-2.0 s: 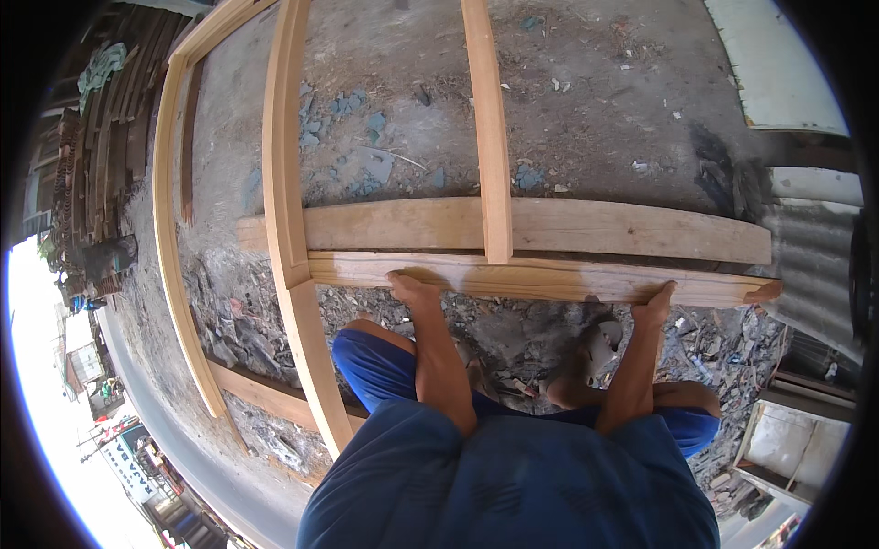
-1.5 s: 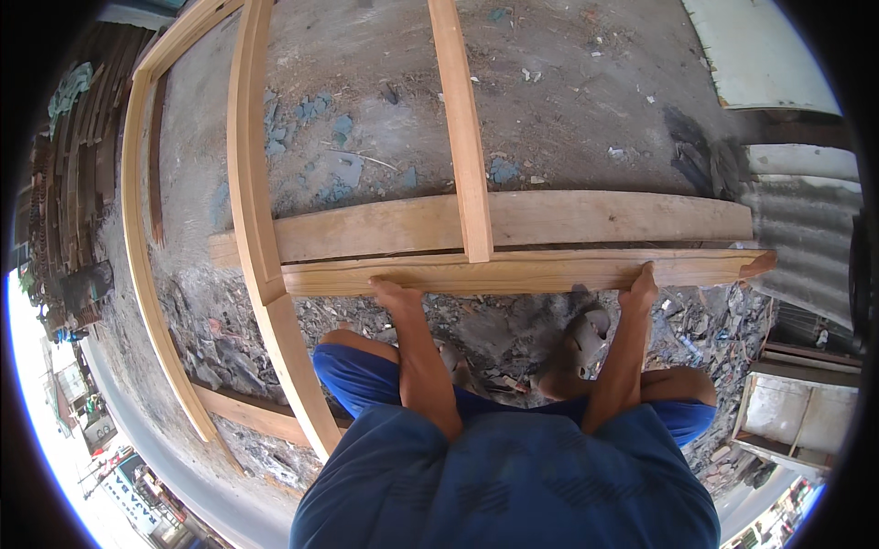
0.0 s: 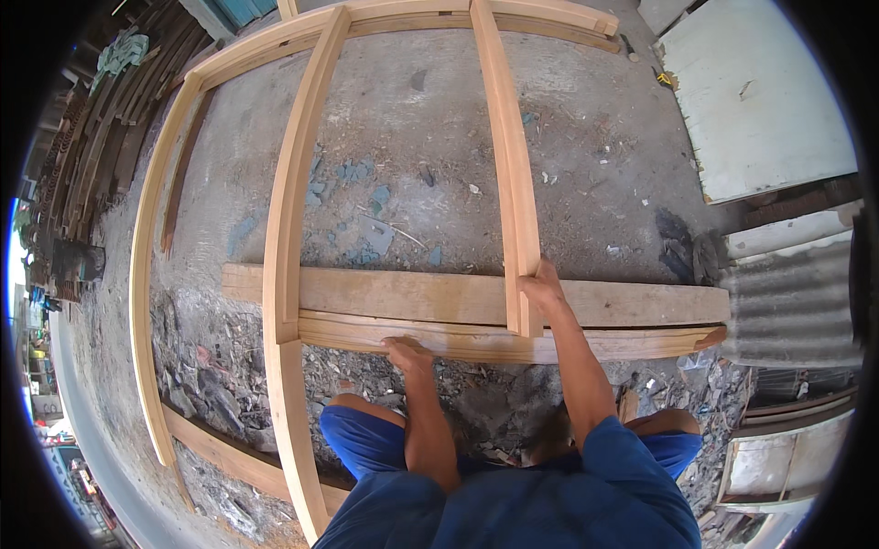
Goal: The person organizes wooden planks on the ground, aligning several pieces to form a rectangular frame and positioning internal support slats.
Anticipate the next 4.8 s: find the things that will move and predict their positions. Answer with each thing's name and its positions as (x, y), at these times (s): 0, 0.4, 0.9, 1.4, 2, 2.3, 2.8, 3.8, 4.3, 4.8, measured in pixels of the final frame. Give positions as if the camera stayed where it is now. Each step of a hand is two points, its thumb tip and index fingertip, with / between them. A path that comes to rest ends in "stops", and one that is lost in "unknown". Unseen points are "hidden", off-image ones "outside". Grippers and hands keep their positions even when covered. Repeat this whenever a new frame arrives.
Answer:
long grained wooden beam with dark tip: (501, 343) (495, 334) (492, 344) (514, 350) (519, 368) (518, 366) (558, 365) (482, 341) (474, 336) (464, 333)
short wooden slat: (508, 144) (567, 135) (564, 155) stops
long notched wooden frame beam: (283, 247) (283, 247) (283, 247) (283, 247) (283, 247) (283, 247) (283, 247) (283, 247) (279, 260) (284, 272)
left hand: (382, 338)/(393, 330) (384, 330)/(394, 323) (376, 339)/(389, 322) (373, 335)/(384, 323) (382, 351)/(389, 340) (389, 354)/(400, 338) (386, 355)/(401, 346) (292, 315)/(283, 318) (267, 402)/(283, 403) (293, 416)/(275, 410)
right hand: (522, 277)/(524, 260) (619, 259)/(623, 237) (662, 338)/(656, 351) (646, 359)/(643, 359) (663, 371)/(655, 364) (678, 370)/(669, 362) (692, 363)/(680, 355) (627, 348)/(622, 354) (518, 355)/(515, 324) (487, 353)/(474, 322)

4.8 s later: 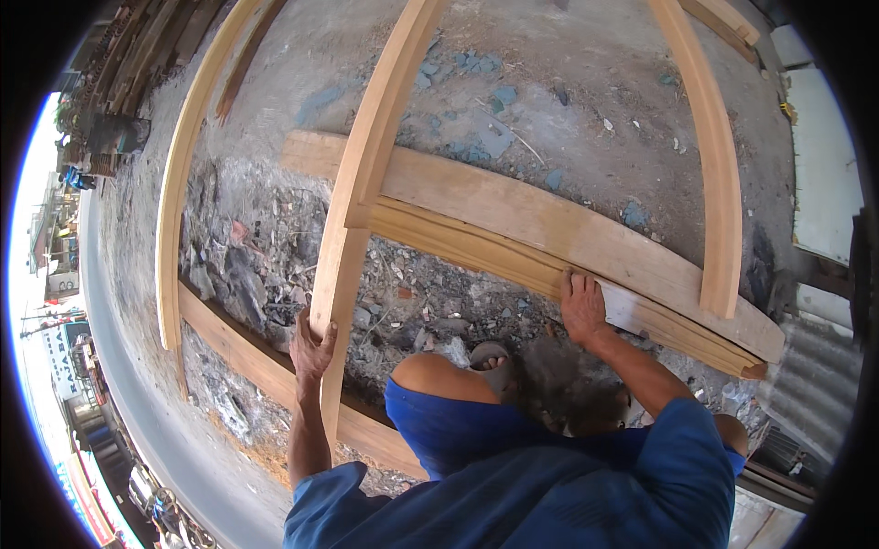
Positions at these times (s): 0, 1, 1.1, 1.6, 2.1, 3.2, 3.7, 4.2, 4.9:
long grained wooden beam with dark tip: (556, 277) (576, 305) (581, 308) (582, 315) (561, 267) (628, 299) (621, 280) stops
short wooden slat: (711, 124) (711, 124) (711, 124) (711, 124) (711, 124) (718, 142) (709, 136) (717, 149) (703, 137)
long notched wooden frame beam: (368, 154) (366, 147) (366, 147) (369, 130) (359, 136) (379, 119) stops
left hand: (335, 325)/(313, 313) (364, 340)/(357, 327) (354, 359)/(369, 335) (319, 377)/(333, 337) (319, 386)/(331, 345) (600, 311)/(636, 266) (612, 309)/(646, 272) (615, 308)/(645, 270) (613, 304)/(652, 261)
right hand: (572, 307)/(571, 269) (564, 308)/(571, 269) (567, 307)/(573, 269) (568, 308)/(569, 265) (545, 273)/(549, 216) (702, 340)/(729, 302) (711, 293)/(725, 277) (714, 286)/(724, 278) (688, 284)/(704, 284)

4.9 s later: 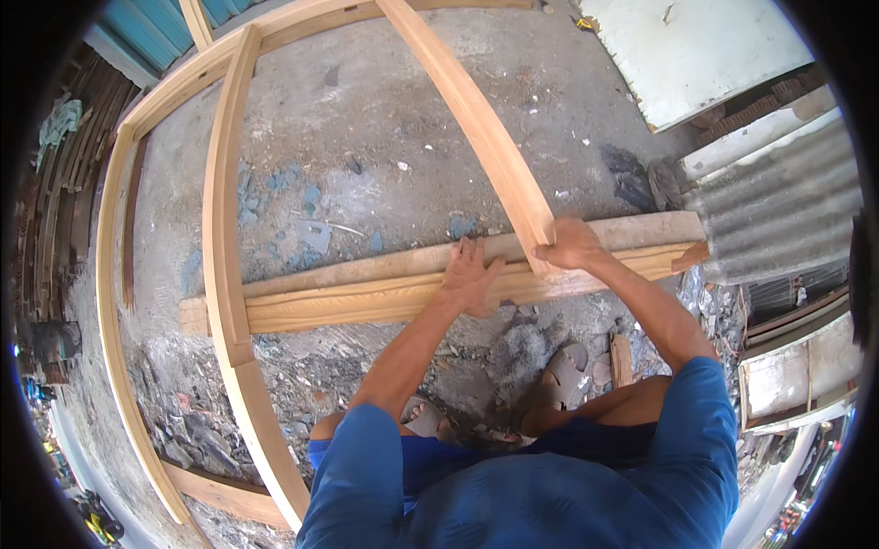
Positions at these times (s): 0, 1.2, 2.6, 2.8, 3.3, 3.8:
long grained wooden beam with dark tip: (453, 291) (453, 291) (486, 271) (473, 275) (408, 289) (382, 280)
short wooden slat: (477, 121) (417, 118) (420, 132) stops
left hand: (486, 311)/(500, 254) (483, 290)/(440, 234) (419, 315)/(429, 260) (425, 309)/(426, 255) (426, 306)/(431, 255) (436, 304)/(429, 248)
right hand: (539, 253)/(560, 240) (454, 230)/(469, 200) (552, 282)/(529, 249) (546, 284)/(519, 237) (557, 284)/(532, 239) (548, 276)/(535, 231)

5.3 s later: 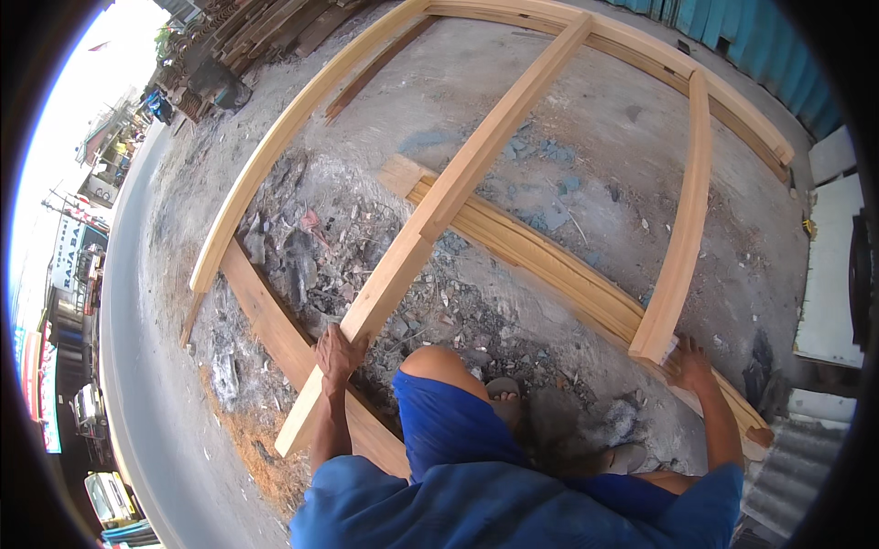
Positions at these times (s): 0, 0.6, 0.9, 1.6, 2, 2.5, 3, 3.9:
long grained wooden beam with dark tip: (584, 288) (580, 284) (594, 294) (579, 280) (584, 286) (585, 288) (584, 304) (591, 329)
long notched wooden frame beam: (453, 189) (456, 189) (463, 185) (444, 199) (451, 191) (461, 183) (463, 173) (431, 184)
left hand: (365, 340)/(341, 335) (368, 336)/(342, 329) (368, 336)/(342, 329) (356, 357)/(331, 356) (356, 357)/(331, 355) (355, 357)/(331, 355) (349, 361)/(321, 358) (334, 369)/(296, 364)
right hand: (670, 384)/(683, 344) (673, 383)/(679, 348) (670, 385)/(685, 339) (694, 334)/(693, 328) (693, 328)/(689, 324) (661, 378)/(675, 337) (645, 370)/(668, 330) (644, 370)/(666, 331)

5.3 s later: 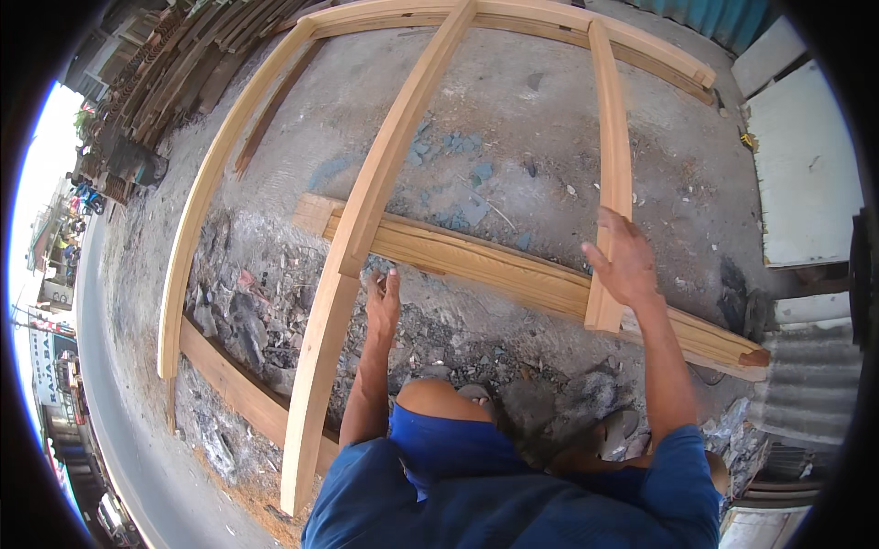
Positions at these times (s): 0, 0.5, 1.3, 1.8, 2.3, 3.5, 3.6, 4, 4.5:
long grained wooden beam with dark tip: (536, 283) (546, 288) (540, 292) (542, 285) (561, 272) stops
short wooden slat: (615, 162) (615, 162) (615, 162) (595, 145) (595, 145) (588, 132) stops
left hand: (388, 276)/(375, 273) (387, 251)/(370, 257) (384, 246)/(375, 253) (389, 248)/(369, 256) (517, 256)/(510, 236) (543, 311)/(515, 302) (472, 373)/(449, 375) (476, 401)/(460, 418) (636, 133)/(621, 146)
right hand: (589, 252)/(604, 212) (496, 304)/(498, 248) (591, 253)/(631, 224) (580, 276)/(596, 271) (581, 275)/(598, 263) (684, 464)/(685, 457) (693, 481)/(687, 474) (735, 419)/(731, 425) (801, 138)/(798, 148)

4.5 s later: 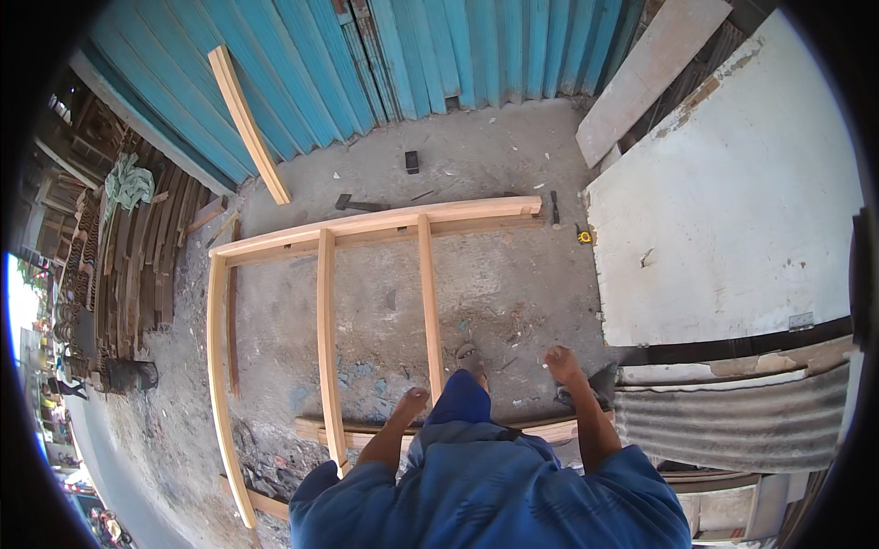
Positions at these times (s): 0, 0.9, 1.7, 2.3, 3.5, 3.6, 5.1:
short wooden slat: (430, 313) (430, 313) (423, 335) (418, 326) (421, 305) stops
left hand: (431, 395)/(428, 395) (460, 342)/(461, 352) (435, 306)/(412, 318) (422, 308)/(412, 316) (409, 218)/(410, 228) (410, 219)/(409, 226) (446, 318)/(444, 317)
right hand: (549, 357)/(549, 357) (497, 199)/(501, 200) (442, 211)/(434, 197) (431, 220)/(428, 207) (433, 221)/(432, 209) (433, 220)/(434, 208) (427, 217)/(424, 205)

